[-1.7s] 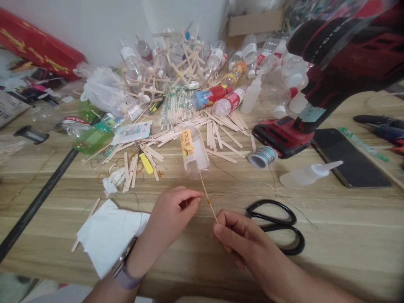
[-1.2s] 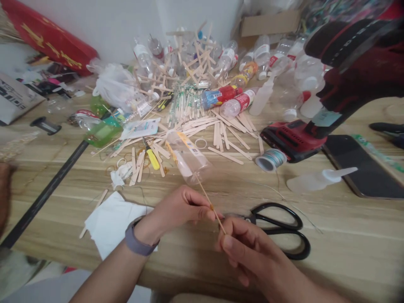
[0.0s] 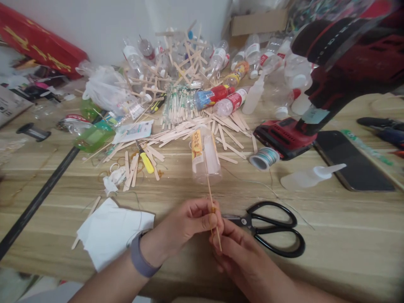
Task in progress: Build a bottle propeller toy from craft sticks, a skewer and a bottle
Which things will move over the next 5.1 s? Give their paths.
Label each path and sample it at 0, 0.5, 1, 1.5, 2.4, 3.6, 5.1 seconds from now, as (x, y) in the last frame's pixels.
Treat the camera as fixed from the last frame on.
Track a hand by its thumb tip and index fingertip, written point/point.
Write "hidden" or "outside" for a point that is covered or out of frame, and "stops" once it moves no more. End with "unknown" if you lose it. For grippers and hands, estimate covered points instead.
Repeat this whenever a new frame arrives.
yellow-labeled plastic bottle with skewer and propeller: (205, 153) (201, 150) (203, 152) (209, 153) (220, 143) (221, 150) (189, 154)
orange rubber band: (213, 210) (215, 214) (217, 213) (217, 226) (218, 207) (217, 207) (209, 209)
left hand: (223, 216)/(217, 230) (220, 208)/(213, 221) (218, 211)/(210, 220) (219, 216)/(213, 229) (216, 220)/(226, 205) (205, 207)/(218, 202) (222, 221)/(214, 226)
right hand: (209, 236)/(217, 244) (219, 227)/(235, 242) (225, 211)/(234, 233) (206, 259)/(222, 271) (210, 217)/(222, 237) (210, 222)/(220, 237) (211, 219)/(209, 235)

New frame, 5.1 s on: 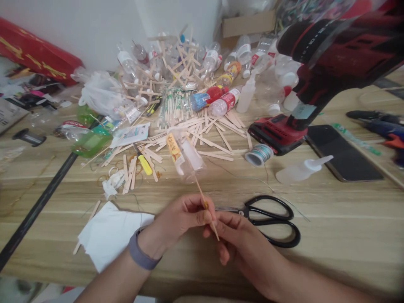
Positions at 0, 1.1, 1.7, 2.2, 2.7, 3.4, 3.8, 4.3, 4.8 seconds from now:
yellow-labeled plastic bottle with skewer and propeller: (184, 154) (189, 150) (197, 152) (209, 143) (207, 146) (200, 151) (201, 149) (201, 148) (198, 151)
orange rubber band: (206, 205) (210, 208) (214, 220) (220, 203) (220, 216) (214, 209) (218, 201) (218, 202) (214, 208)
left hand: (218, 216)/(212, 222) (217, 208)/(210, 216) (222, 219)/(212, 229) (213, 214)/(225, 215) (217, 243)/(215, 254) (211, 198)/(203, 206) (204, 199)/(197, 204) (195, 205)/(209, 198) (200, 202)/(202, 213)
right hand: (208, 215)/(207, 231) (224, 211)/(248, 234) (207, 242)/(222, 257) (210, 213)/(230, 236) (213, 208)/(230, 233) (211, 219)/(228, 244) (219, 208)/(225, 236) (217, 209)/(225, 235) (213, 217)/(222, 242)

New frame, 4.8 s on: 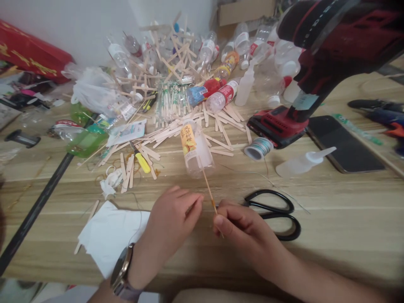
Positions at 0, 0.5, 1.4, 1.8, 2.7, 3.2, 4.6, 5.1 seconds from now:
orange rubber band: (213, 205) (213, 213) (216, 199) (216, 201) (217, 201) (215, 198) (218, 218) (217, 217)
left hand: (200, 199)/(201, 209) (213, 220)/(199, 232) (224, 200)/(218, 210) (223, 196)/(216, 206) (225, 205)/(216, 215) (223, 202)/(213, 215) (229, 210)/(219, 221) (225, 208)/(217, 217)
right hand: (212, 214)/(222, 238) (215, 225)/(222, 251) (215, 207)/(227, 224) (217, 217)/(225, 229) (223, 190)/(228, 201) (227, 188)/(230, 194) (208, 230)/(225, 242) (207, 227)/(222, 243)

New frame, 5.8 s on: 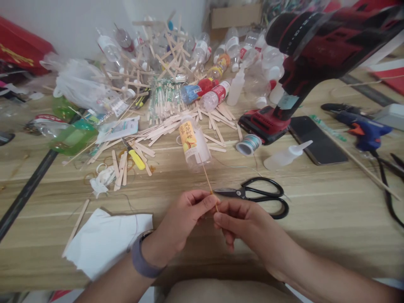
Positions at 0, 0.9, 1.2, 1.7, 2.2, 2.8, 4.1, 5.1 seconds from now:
yellow-labeled plastic bottle with skewer and propeller: (194, 143) (188, 147) (190, 147) (195, 144) (193, 144) (188, 146) (186, 148) (193, 151)
orange rubber band: (215, 200) (217, 198) (214, 194) (216, 195) (212, 195) (208, 194) (206, 189) (217, 197)
left hand: (222, 196)/(217, 211) (212, 197)/(213, 207) (208, 193)/(213, 198) (220, 191)/(217, 198) (214, 187)/(218, 199) (214, 190)/(208, 206) (213, 187)/(209, 203) (217, 196)/(212, 211)
right hand: (208, 214)/(213, 224) (220, 212)/(223, 225) (222, 210)/(220, 221) (222, 210)/(217, 223) (217, 213)/(214, 227) (224, 203)/(211, 202) (218, 187)/(216, 193) (220, 186)/(244, 198)

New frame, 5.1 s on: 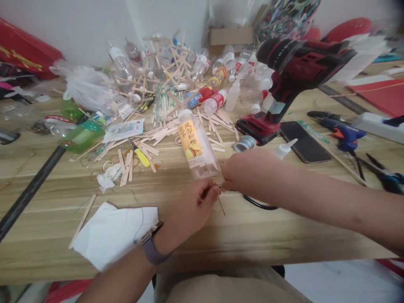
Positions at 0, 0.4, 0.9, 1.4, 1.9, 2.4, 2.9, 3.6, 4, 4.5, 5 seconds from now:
yellow-labeled plastic bottle with skewer and propeller: (197, 147) (193, 150) (191, 145) (175, 144) (169, 154) (187, 149) (186, 147) (193, 147) (187, 140) (193, 143) (192, 141)
orange rubber band: (218, 188) (223, 199) (222, 205) (221, 199) (214, 185) (215, 191) (211, 191) (217, 194) (218, 191) (218, 188) (218, 184)
left hand: (218, 187)/(214, 200) (222, 190)/(221, 206) (222, 189)/(220, 205) (216, 184)/(219, 196) (212, 174)/(215, 183) (215, 182)/(212, 199) (213, 178)/(212, 196) (221, 192)/(211, 209) (215, 186)/(214, 202) (217, 185)/(225, 184) (220, 183)/(215, 188)
right hand: (220, 179)/(242, 187) (219, 214)/(229, 220) (217, 211)/(224, 221) (222, 201)/(227, 216) (223, 193)/(221, 203) (232, 198)/(215, 195) (216, 194)/(210, 195) (214, 201)/(220, 200) (217, 197)/(219, 203) (220, 190)/(221, 208) (219, 188)/(219, 205)

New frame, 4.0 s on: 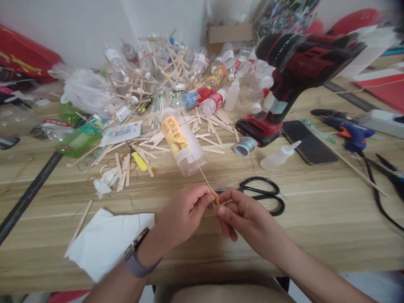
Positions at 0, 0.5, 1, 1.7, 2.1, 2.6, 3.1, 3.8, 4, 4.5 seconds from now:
yellow-labeled plastic bottle with skewer and propeller: (183, 144) (190, 147) (189, 145) (190, 144) (191, 149) (187, 160) (182, 172) (181, 172) (174, 170) (169, 170)
orange rubber band: (216, 198) (215, 195) (216, 191) (214, 194) (214, 195) (211, 200) (208, 204) (197, 207) (194, 209) (183, 236)
left hand: (213, 192)/(212, 209) (215, 191)/(223, 190) (218, 190)/(213, 195) (216, 186)/(220, 192) (217, 187)/(216, 200) (164, 158)/(168, 175) (174, 160)/(176, 153) (169, 162)/(172, 153) (166, 160)/(172, 155) (154, 149)/(177, 155)
right hand: (215, 205)/(217, 210) (217, 199)/(219, 216) stops

